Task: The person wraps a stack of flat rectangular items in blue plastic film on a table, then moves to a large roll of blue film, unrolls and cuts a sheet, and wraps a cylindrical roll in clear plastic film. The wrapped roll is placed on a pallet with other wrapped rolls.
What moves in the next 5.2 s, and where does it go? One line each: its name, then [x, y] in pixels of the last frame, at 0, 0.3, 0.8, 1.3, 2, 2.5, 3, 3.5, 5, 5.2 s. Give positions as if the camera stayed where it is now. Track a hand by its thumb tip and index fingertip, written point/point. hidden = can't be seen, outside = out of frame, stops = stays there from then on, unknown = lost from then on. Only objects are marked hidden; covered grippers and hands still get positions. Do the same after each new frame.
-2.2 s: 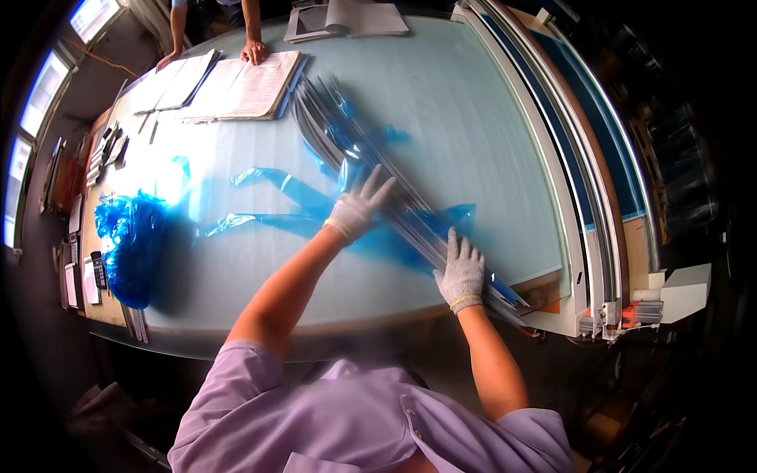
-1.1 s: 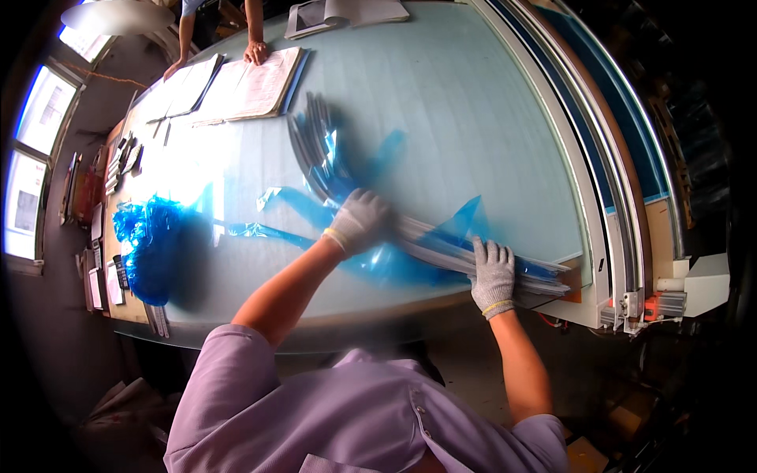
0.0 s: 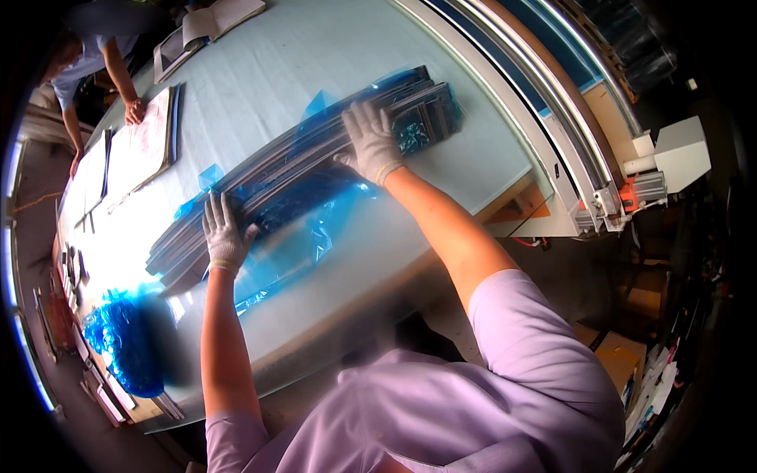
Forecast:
stack of long grey strips with blue film: [302, 168] [303, 174] [298, 173] [292, 187] [303, 188] [299, 186] [296, 194] [301, 192] [296, 188] [293, 185]
small flat grey piece: hidden [556, 173] [556, 173] [556, 173] [556, 173] [542, 168] [490, 173] [454, 182] [486, 156] [492, 156]
left hand: [254, 225]/[222, 193] [270, 251]/[236, 220] [268, 224]/[235, 211] [252, 225]/[226, 211] [279, 202]/[255, 184] [380, 236]/[360, 210] [383, 213]/[368, 183] [394, 243]/[379, 209] [398, 219]/[380, 176] [402, 219]/[384, 178]
right hand: [336, 154]/[349, 110] [350, 193]/[361, 148] [423, 115]/[438, 93] [397, 103]/[416, 80] [450, 146]/[465, 122] [538, 172]/[540, 166] [489, 174]/[486, 170] [452, 186]/[453, 180] [482, 159]/[482, 157] [503, 159]/[502, 158]

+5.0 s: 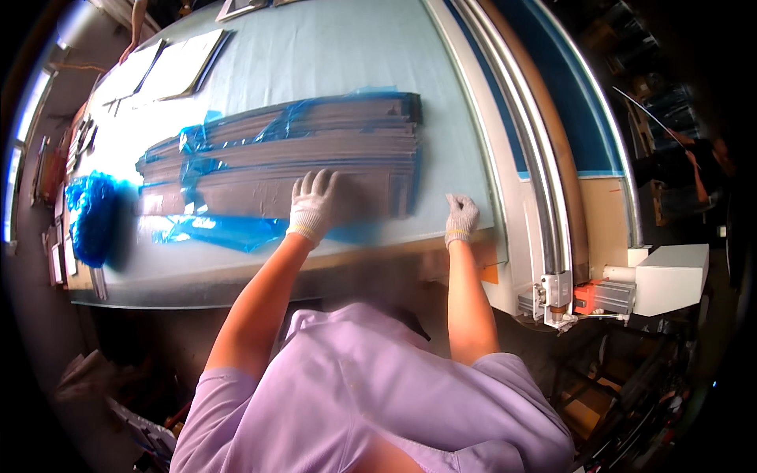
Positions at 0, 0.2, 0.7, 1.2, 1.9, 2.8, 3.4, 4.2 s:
small flat grey piece: [451, 196] [456, 199] [471, 206] [485, 213] stops
left hand: [339, 218]/[336, 172] [341, 219]/[336, 174] [303, 247]/[292, 210] [248, 273]/[228, 249] [232, 265]/[210, 252] [234, 261]/[214, 251] [212, 266]/[195, 261] unknown
right hand: [450, 199]/[452, 198] [473, 209]/[474, 208] [483, 214]/[485, 207] [449, 227]/[464, 210] [444, 229]/[456, 217] [398, 239]/[413, 231] stops

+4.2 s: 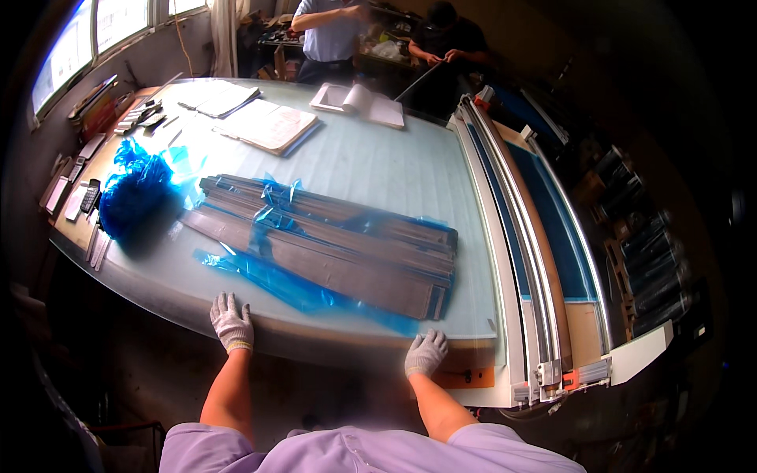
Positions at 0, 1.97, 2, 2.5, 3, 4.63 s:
crumpled ball of blue plastic film: [136, 192] [144, 195] [144, 195] [163, 236] [156, 245] [267, 251]
right hand: [420, 336]/[432, 330] [200, 266]/[211, 228] [197, 265]/[208, 224] [172, 217]/[177, 201] [151, 210]/[167, 190] [230, 322]/[257, 296]

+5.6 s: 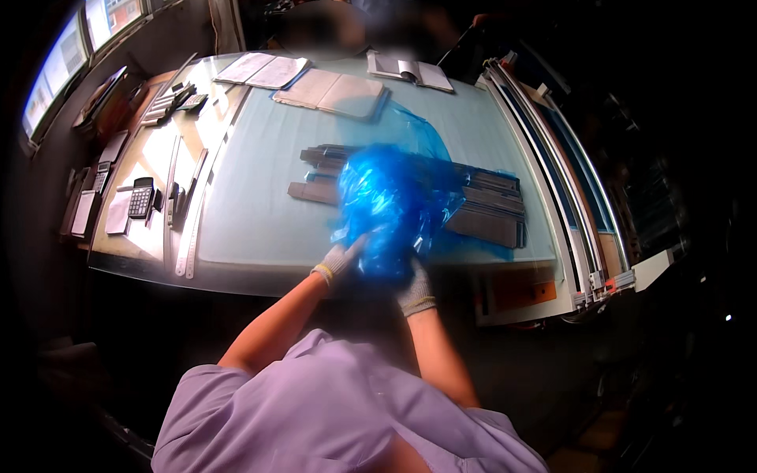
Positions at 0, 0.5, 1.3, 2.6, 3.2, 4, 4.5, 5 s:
crumpled ball of blue plastic film: [388, 210] [319, 184] [223, 200] [225, 190] stops
slim dark utility knife: [196, 175] [196, 175] [196, 175] [179, 204] [149, 231] [388, 300] [534, 381] [578, 372]
left hand: [358, 266]/[365, 236] [229, 282]/[213, 262] [236, 234]/[214, 204] [187, 215]/[187, 217] [167, 248]/[164, 247] [361, 303]/[364, 301] [461, 321]/[462, 312] [562, 350]/[562, 346]
right hand: [408, 251]/[395, 243] [345, 216]/[356, 209] [251, 237]/[263, 215] [345, 263]/[354, 254] [334, 261]/[341, 256] [372, 302]/[371, 294] [518, 378]/[512, 378] [565, 377]/[563, 375]

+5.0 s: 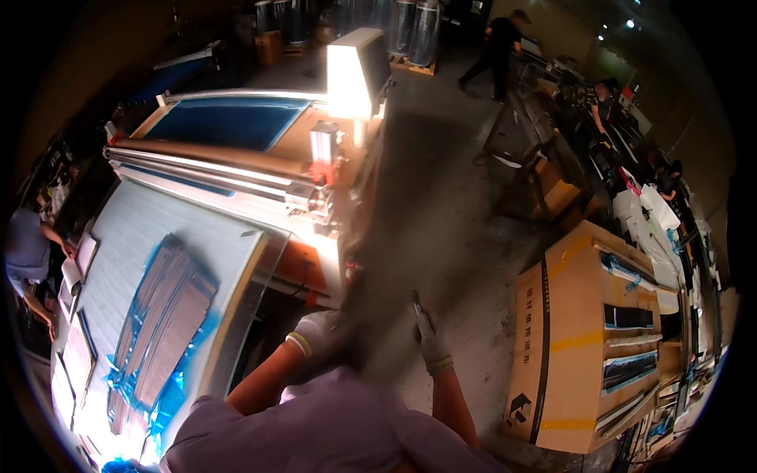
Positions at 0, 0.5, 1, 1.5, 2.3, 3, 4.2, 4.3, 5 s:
slim dark utility knife: [418, 307] [445, 217] [456, 155] hidden hidden hidden hidden hidden hidden
left hand: [353, 336]/[353, 322] [444, 230]/[446, 229] [370, 181]/[367, 181] [340, 156]/[336, 153] [382, 209]/[378, 218] [388, 198]/[385, 202] [355, 71]/[352, 74] [361, 58]/[359, 61] [344, 76]/[343, 80]
right hand: [416, 320]/[416, 314] [450, 229]/[450, 237] [452, 162]/[449, 166] [493, 220]/[491, 225] [470, 186]/[469, 190] [478, 155]/[479, 159] [432, 87]/[432, 89] [430, 88]/[429, 90] [379, 60]/[381, 61]

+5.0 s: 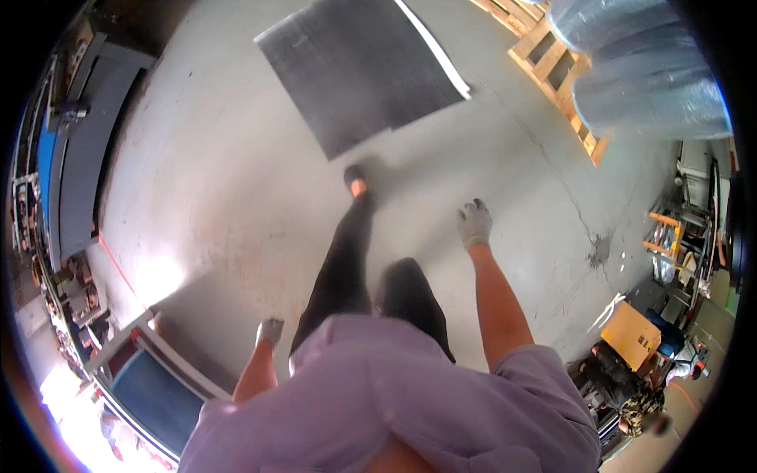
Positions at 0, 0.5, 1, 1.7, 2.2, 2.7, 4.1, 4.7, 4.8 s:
large flexible black and white sheet: [361, 69] [361, 69] [347, 52] [314, 17] [318, 73] [193, 243] [165, 341] [159, 376] [163, 380]
left hand: [283, 318]/[283, 321] [277, 325]/[274, 325] [291, 310]/[291, 311] outside [227, 24]/[215, 33] [128, 346]/[109, 338] outside outside outside
right hand: [458, 210]/[465, 205] [406, 138]/[407, 133] [383, 86]/[379, 87] outside outside [118, 271]/[117, 273] [132, 373]/[127, 372] [134, 417]/[129, 414] [136, 421]/[132, 419]

